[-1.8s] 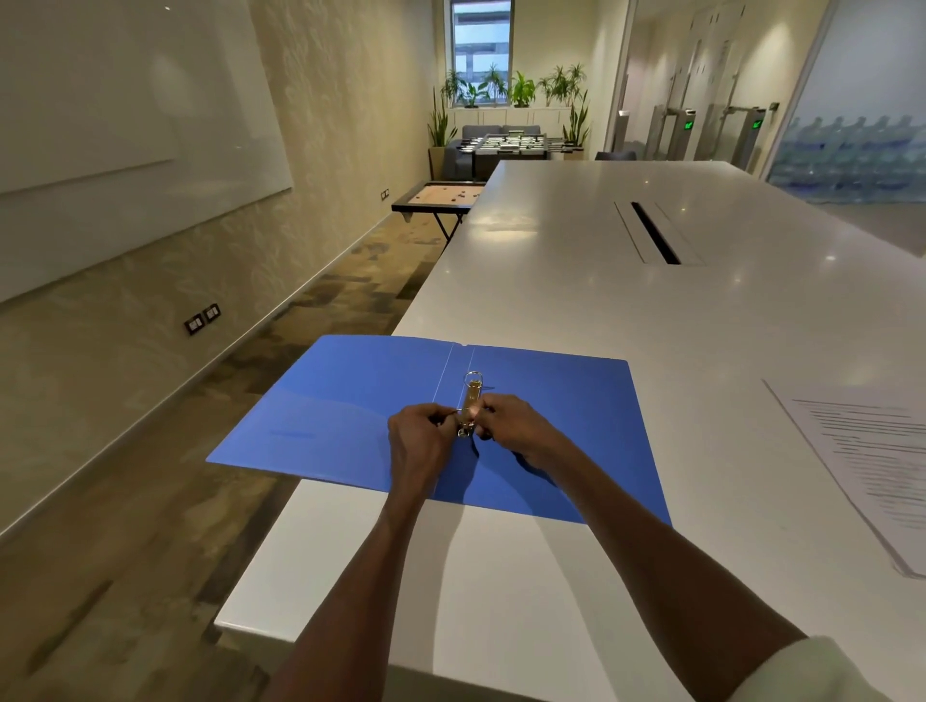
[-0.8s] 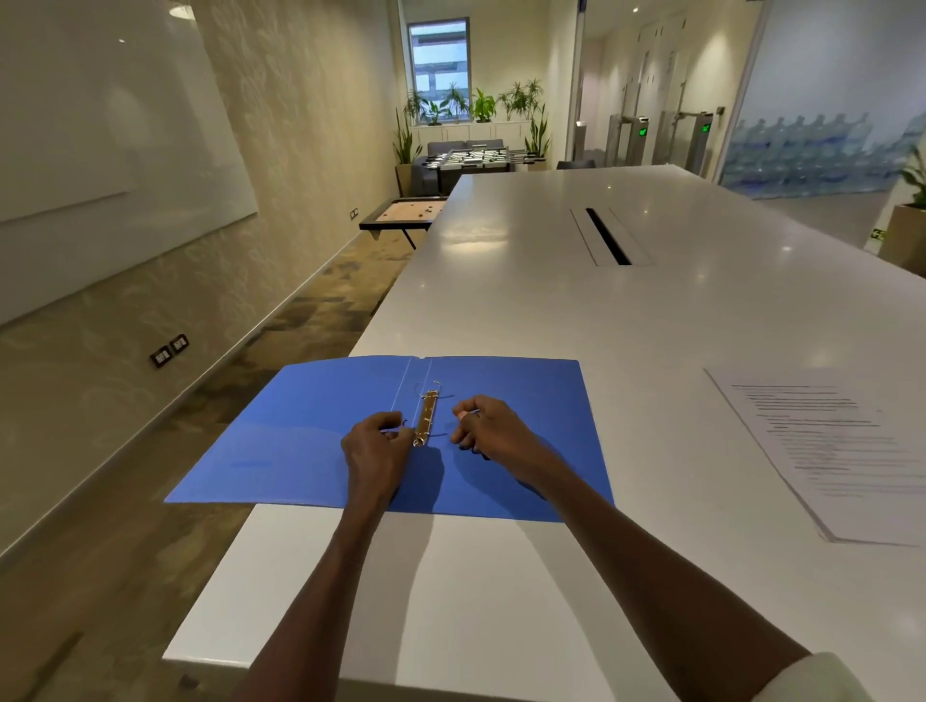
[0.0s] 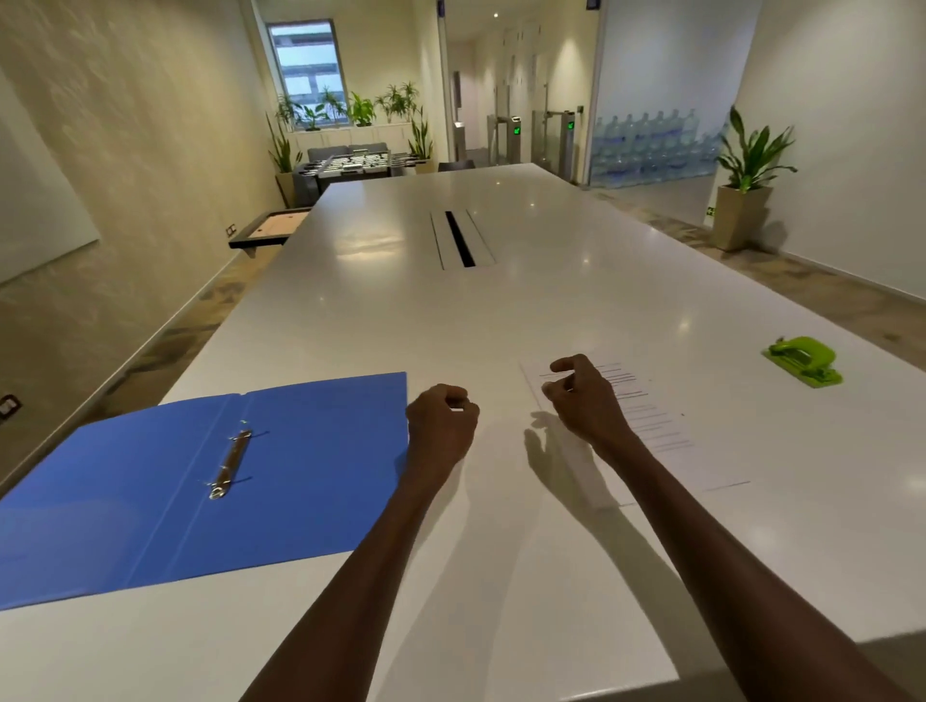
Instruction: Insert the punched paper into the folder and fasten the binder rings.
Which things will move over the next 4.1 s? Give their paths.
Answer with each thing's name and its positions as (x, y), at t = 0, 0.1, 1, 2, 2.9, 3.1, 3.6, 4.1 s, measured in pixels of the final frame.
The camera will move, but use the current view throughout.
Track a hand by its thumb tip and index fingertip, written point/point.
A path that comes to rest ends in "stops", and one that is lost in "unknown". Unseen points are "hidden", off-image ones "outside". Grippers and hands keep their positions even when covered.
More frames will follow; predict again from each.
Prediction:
stack of punched printed paper: (629, 430) (629, 430) (592, 438) (590, 431) (578, 310) (578, 318) (584, 310) (609, 345)
left hand: (465, 403)/(464, 395) (500, 409)/(489, 399) (577, 415)/(572, 416) (580, 425)/(543, 409) (579, 337)/(551, 325) (568, 365)/(546, 352) (562, 291)/(555, 288) (560, 275)/(543, 219)
right hand: (549, 388)/(552, 373) (582, 387)/(597, 373) (625, 423)/(660, 411) (635, 414)/(665, 395) (664, 325)/(661, 309) (648, 370)/(651, 349) (669, 262)/(679, 177) (659, 290)/(656, 294)

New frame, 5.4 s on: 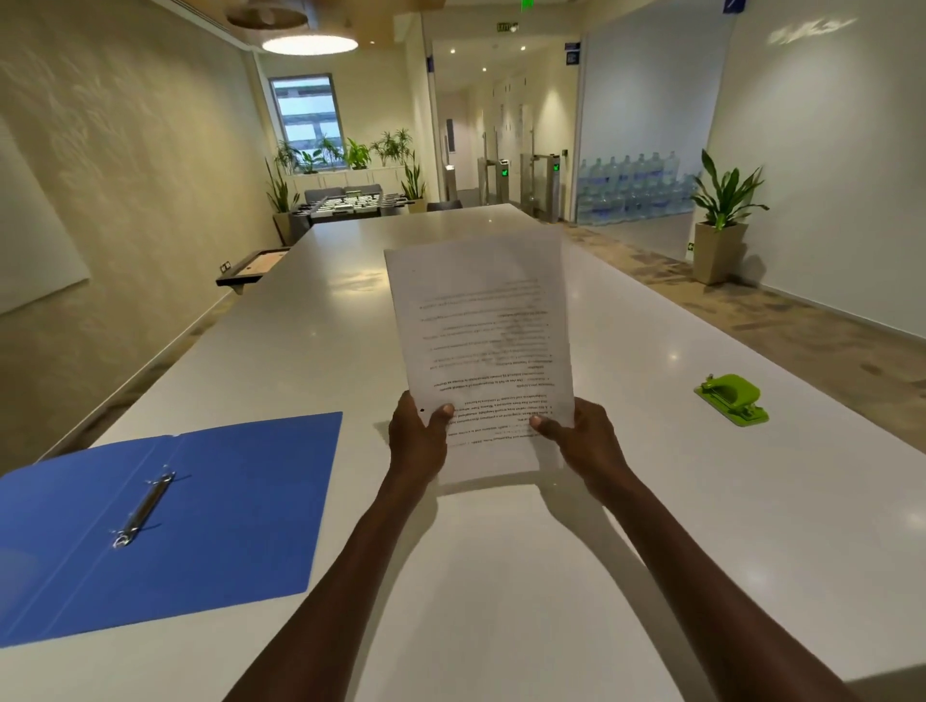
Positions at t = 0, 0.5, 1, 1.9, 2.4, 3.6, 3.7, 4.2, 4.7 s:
stack of punched printed paper: (485, 359) (386, 408) (265, 465) (204, 490) (210, 487) (203, 509) stops
left hand: (446, 404)/(429, 393) (344, 445)/(340, 430) (193, 445)/(196, 470) (149, 471)/(136, 481) (156, 463)/(151, 483) (124, 510)/(114, 521) (101, 500)/(94, 525) outside outside
right hand: (534, 418)/(533, 402) (432, 397)/(436, 387) (311, 440)/(319, 427) (242, 467)/(258, 456) (246, 461)/(262, 450) (263, 487)/(279, 479) (262, 493)/(288, 483) stops

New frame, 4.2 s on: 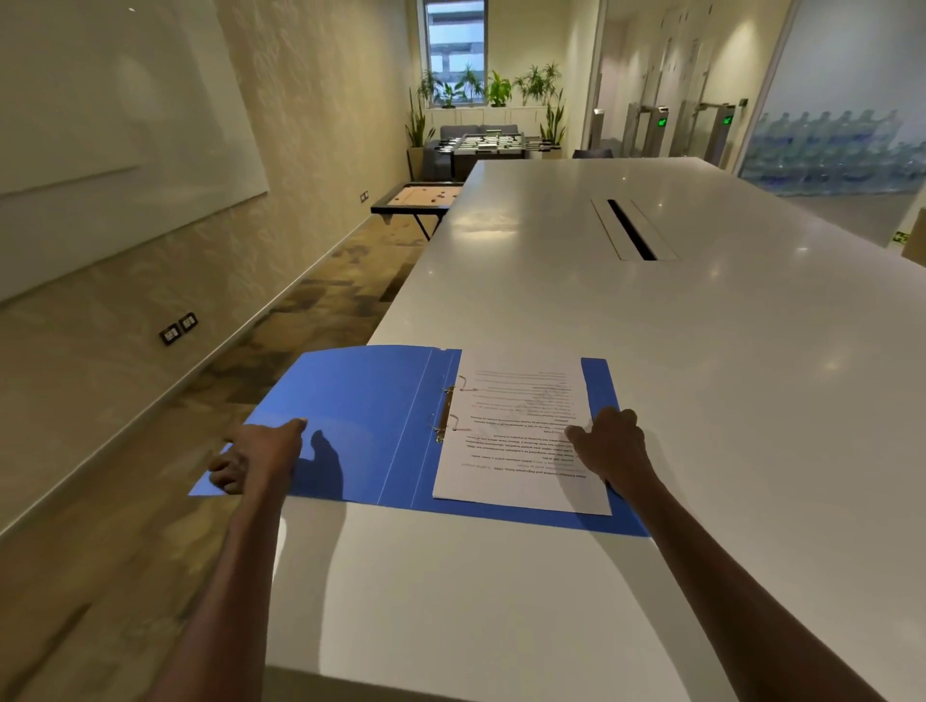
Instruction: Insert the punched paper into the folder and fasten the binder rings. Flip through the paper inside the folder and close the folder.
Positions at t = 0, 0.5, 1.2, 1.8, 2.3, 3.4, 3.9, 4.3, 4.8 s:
left hand: (308, 419)/(236, 444) (286, 425)/(222, 457) (413, 423)/(417, 415) (430, 425)/(431, 428) (435, 431)/(435, 419) (538, 462)/(510, 443) (560, 505)/(522, 437) (576, 494)/(539, 444) (554, 438)/(552, 432)
right hand: (572, 422)/(596, 424) (574, 428)/(596, 425) (482, 437)/(473, 405) (476, 448)/(460, 404) (474, 453)/(466, 408) (582, 428)/(597, 428) (573, 430)/(589, 427) (590, 402)/(570, 419) (570, 434)/(560, 415)

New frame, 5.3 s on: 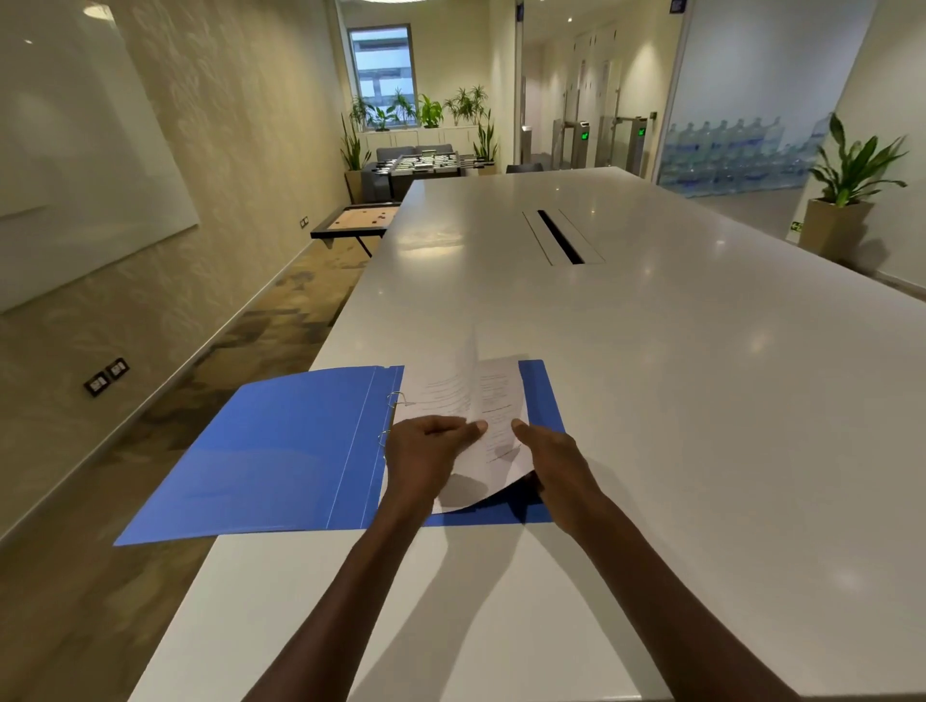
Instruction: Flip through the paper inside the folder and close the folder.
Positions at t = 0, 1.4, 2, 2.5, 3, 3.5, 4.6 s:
stack of punched printed paper: (460, 427) (395, 438) (375, 438) (378, 437) (397, 434) (392, 430) (375, 442)
left hand: (483, 422)/(471, 426) (299, 433)/(291, 433) (466, 422)/(464, 422) (483, 426)/(470, 422) (457, 388)/(450, 396) (287, 356)/(280, 356) (459, 395)/(453, 403)
right hand: (513, 423)/(505, 431) (522, 412)/(504, 422) (469, 433)/(483, 401) (472, 429)/(483, 408) (517, 409)/(500, 421) (511, 418)/(501, 426) (503, 403)/(480, 411)

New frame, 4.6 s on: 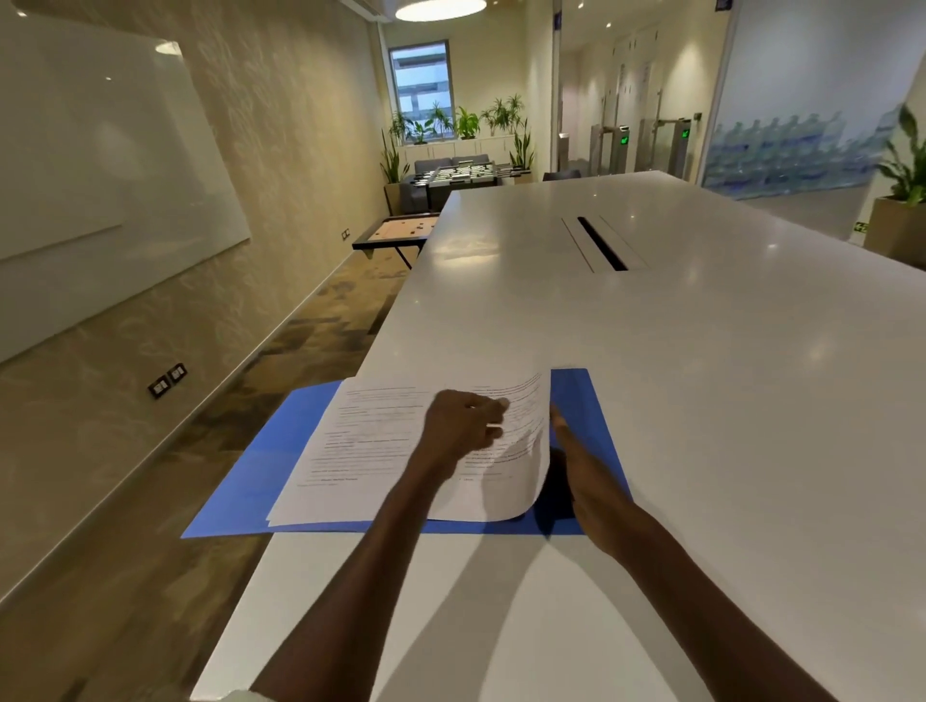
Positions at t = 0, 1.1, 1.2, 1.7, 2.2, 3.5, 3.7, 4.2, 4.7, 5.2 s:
stack of punched printed paper: (422, 449) (452, 438) (452, 434) (432, 438) (431, 447) (438, 436) (433, 438) (430, 444) (414, 447) (410, 452)
left hand: (506, 403)/(499, 411) (459, 376)/(449, 378) (430, 364)/(416, 363) (316, 406)/(293, 407) (457, 390)/(452, 400) (399, 356)/(391, 356) (338, 386)/(332, 387) (318, 432)/(300, 448) (507, 399)/(499, 421) (536, 436)/(525, 440)
right hand: (552, 412)/(527, 420) (556, 433)/(535, 435) (554, 434)/(534, 436) (549, 432)/(534, 428) (533, 443)/(534, 427) (537, 437)/(530, 426) (533, 438)/(529, 425) (528, 441)/(529, 424) (520, 441)/(539, 414) (516, 448)/(532, 424)

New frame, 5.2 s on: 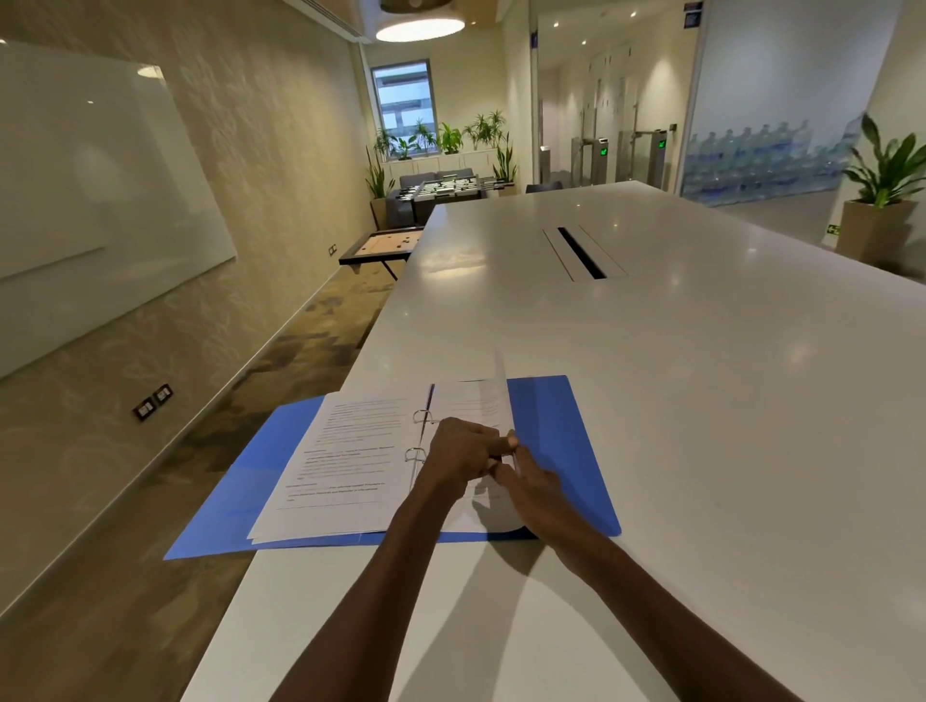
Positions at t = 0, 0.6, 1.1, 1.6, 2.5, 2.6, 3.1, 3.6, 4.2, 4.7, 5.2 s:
stack of punched printed paper: (391, 463) (374, 445) (344, 455) (356, 461) (348, 442) (350, 417) (450, 438) (487, 444) stops
left hand: (514, 442)/(504, 448) (390, 367)/(377, 375) (292, 442)/(275, 454) (362, 453)/(283, 457) (306, 410)/(296, 432) (318, 385)/(307, 403) (475, 376)/(463, 389) (443, 416)/(435, 427) (452, 455)/(445, 456) (319, 452)/(279, 470) (205, 487)/(163, 515)
right hand: (494, 455)/(511, 431) (512, 444)/(523, 439) (512, 447)/(519, 441) (507, 450)/(514, 444) (499, 455)/(512, 445) (499, 455)/(511, 446) (516, 440)/(508, 454) (538, 438)/(551, 445) (563, 478)/(573, 480) (544, 475)/(564, 475) (537, 480)/(563, 475)

